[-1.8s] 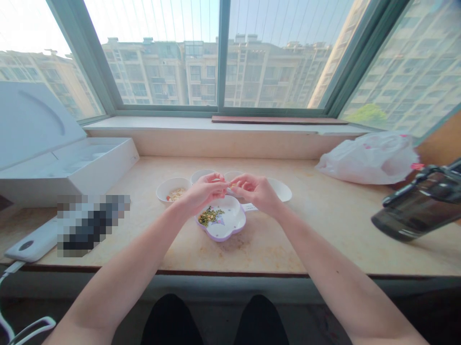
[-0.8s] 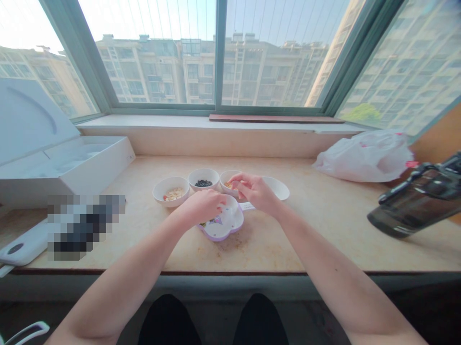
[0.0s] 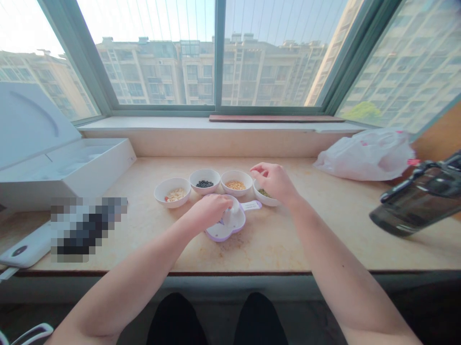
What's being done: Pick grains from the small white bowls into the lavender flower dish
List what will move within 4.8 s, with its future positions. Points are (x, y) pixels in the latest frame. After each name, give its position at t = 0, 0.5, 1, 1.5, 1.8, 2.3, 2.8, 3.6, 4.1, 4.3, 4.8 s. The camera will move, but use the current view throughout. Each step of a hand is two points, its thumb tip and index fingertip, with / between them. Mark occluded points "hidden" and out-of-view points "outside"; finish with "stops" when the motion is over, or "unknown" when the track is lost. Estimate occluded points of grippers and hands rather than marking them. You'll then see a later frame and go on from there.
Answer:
green mung bean: (251, 171) (262, 183) hidden hidden hidden hidden hidden hidden hidden hidden hidden
green mung bean: hidden (232, 187) (229, 184) (229, 187) (231, 186) (239, 180) (240, 178) (265, 181) hidden hidden hidden
green mung bean: hidden hidden hidden hidden hidden hidden hidden hidden hidden (232, 197) (232, 186)
left hand: (220, 212)/(227, 218) (224, 196)/(233, 194) (232, 190)/(229, 179) (231, 190)/(227, 178) (234, 188)/(230, 184) (218, 221)/(220, 219) (221, 222)/(217, 225) (228, 221)/(224, 224) unknown
right hand: (253, 173)/(250, 175) (265, 185)/(263, 185) (240, 179)/(238, 180) (227, 192)/(228, 191) (230, 192)/(228, 192) (239, 180)/(239, 188) (239, 181)/(239, 183) (267, 183)/(269, 191) (260, 178)/(261, 181) (249, 175)/(248, 179) (227, 194)/(228, 188)

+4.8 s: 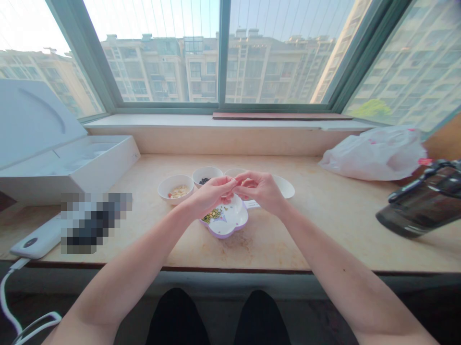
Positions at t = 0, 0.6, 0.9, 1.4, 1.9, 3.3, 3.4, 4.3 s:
green mung bean: (235, 184) (245, 172) (252, 170) (265, 185) hidden hidden hidden hidden
left hand: (241, 182)/(233, 191) (232, 194)/(235, 193) (214, 208)/(220, 212) (215, 209)/(218, 217) (216, 210)/(220, 218) (234, 191)/(233, 173) (235, 191)/(233, 174) (222, 215)/(226, 217)
right hand: (230, 191)/(231, 185) (243, 172)/(246, 178) (251, 171)/(257, 178) (269, 188)/(268, 192) (262, 182)/(261, 185) (232, 195)/(231, 190) (231, 193)/(231, 190) (238, 187)/(234, 189)

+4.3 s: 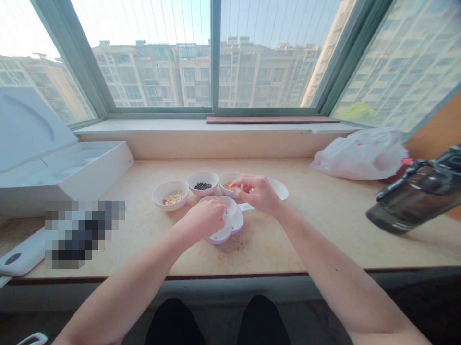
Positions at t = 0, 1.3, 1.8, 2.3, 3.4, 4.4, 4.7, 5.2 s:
green mung bean: (230, 186) (231, 188) (242, 176) (263, 185) hidden hidden hidden hidden
green mung bean: hidden hidden hidden (220, 187) (229, 186) (254, 173) (260, 185) hidden
left hand: (219, 219)/(222, 221) (216, 207)/(222, 215) (210, 206)/(220, 210) (226, 193)/(220, 188) (230, 193)/(227, 194) (231, 201)/(228, 208) (235, 190)/(228, 202) (233, 184)/(228, 192)
right hand: (233, 191)/(229, 193) (233, 192)/(230, 193) (244, 179)/(240, 181) (265, 187)/(265, 189) (230, 187)/(229, 189) (255, 176)/(252, 179) (263, 186)/(259, 188) (227, 193)/(225, 187)

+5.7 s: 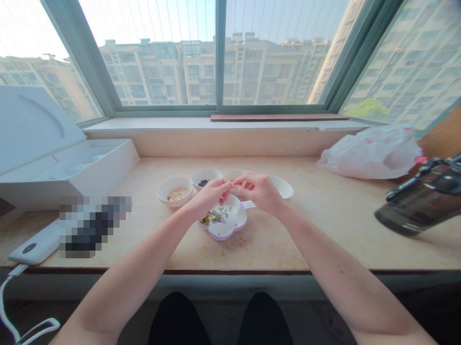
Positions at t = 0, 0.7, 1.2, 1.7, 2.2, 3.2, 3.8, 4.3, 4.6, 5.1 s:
green mung bean: (232, 184) (235, 183) (249, 170) (261, 182) hidden hidden hidden hidden hidden hidden
green mung bean: hidden hidden hidden hidden (234, 179) (238, 178) (242, 176) (264, 175) hidden hidden
left hand: (235, 186)/(230, 194) (230, 206)/(228, 213) (232, 208)/(232, 213) (232, 205)/(229, 209) (239, 179)/(230, 189) (235, 191)/(234, 196) (230, 212)/(229, 216) (235, 196)/(232, 201) (239, 183)/(232, 190) (239, 182)/(233, 188)
right hand: (233, 187)/(232, 189) (235, 187)/(233, 188) (250, 174)/(248, 176) (263, 185)/(265, 188) (238, 181)/(235, 177) (237, 181)/(237, 181) (239, 178)/(244, 178) (267, 177)/(265, 179) (259, 177)/(257, 179) (233, 188)/(233, 183)

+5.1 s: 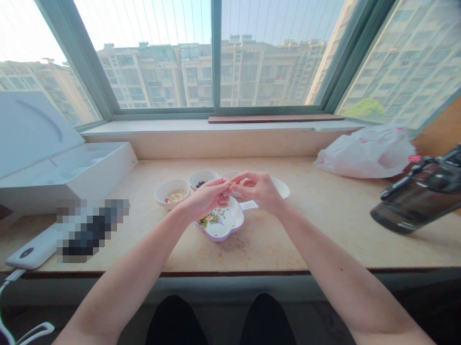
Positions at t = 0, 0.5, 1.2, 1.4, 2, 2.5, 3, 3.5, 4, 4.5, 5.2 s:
green mung bean: (230, 182) (230, 185) (243, 175) (246, 174) (256, 171) hidden hidden hidden hidden hidden hidden
green mung bean: hidden hidden hidden hidden (228, 186) (227, 179) (229, 182) (230, 184) (239, 183) (253, 169) hidden
left hand: (235, 184)/(230, 190) (235, 187)/(225, 191) (225, 210)/(223, 213) (225, 208)/(222, 213) (231, 189)/(225, 198) (232, 181)/(226, 188) (234, 182)/(227, 190) (234, 183)/(226, 190) (227, 210)/(226, 215) (226, 217)/(224, 221) (235, 191)/(228, 199)
right hand: (229, 189)/(230, 185) (229, 188)/(227, 188) (242, 179)/(241, 180) (246, 177)/(243, 178) (256, 170)/(256, 179) (250, 177)/(248, 179) (227, 191)/(227, 185) (230, 186)/(229, 186) (238, 186)/(239, 191) (253, 169)/(254, 175) (255, 177)/(255, 180)

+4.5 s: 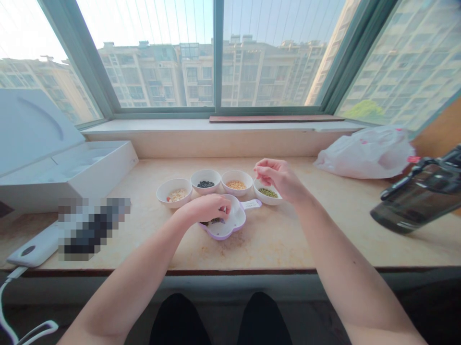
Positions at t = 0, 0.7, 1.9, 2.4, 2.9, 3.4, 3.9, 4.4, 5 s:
green mung bean: hidden (233, 187) (235, 180) (244, 173) (246, 172) (259, 173) hidden hidden hidden
green mung bean: hidden hidden hidden hidden hidden (229, 183) (227, 178) (232, 183) (241, 175)
left hand: (227, 216)/(226, 220) (237, 190)/(230, 198) (229, 202)/(227, 207) (224, 213)/(223, 217) (227, 201)/(225, 208) (233, 182)/(226, 195) (232, 177)/(225, 188) (237, 180)/(228, 190) (227, 212)/(228, 216)
right hand: (255, 169)/(256, 174) (256, 176)/(256, 179) (234, 182)/(234, 183) (244, 176)/(242, 177) (248, 172)/(243, 178) (261, 175)/(258, 177) (242, 176)/(242, 180) (228, 190)/(229, 187) (241, 177)/(237, 179)

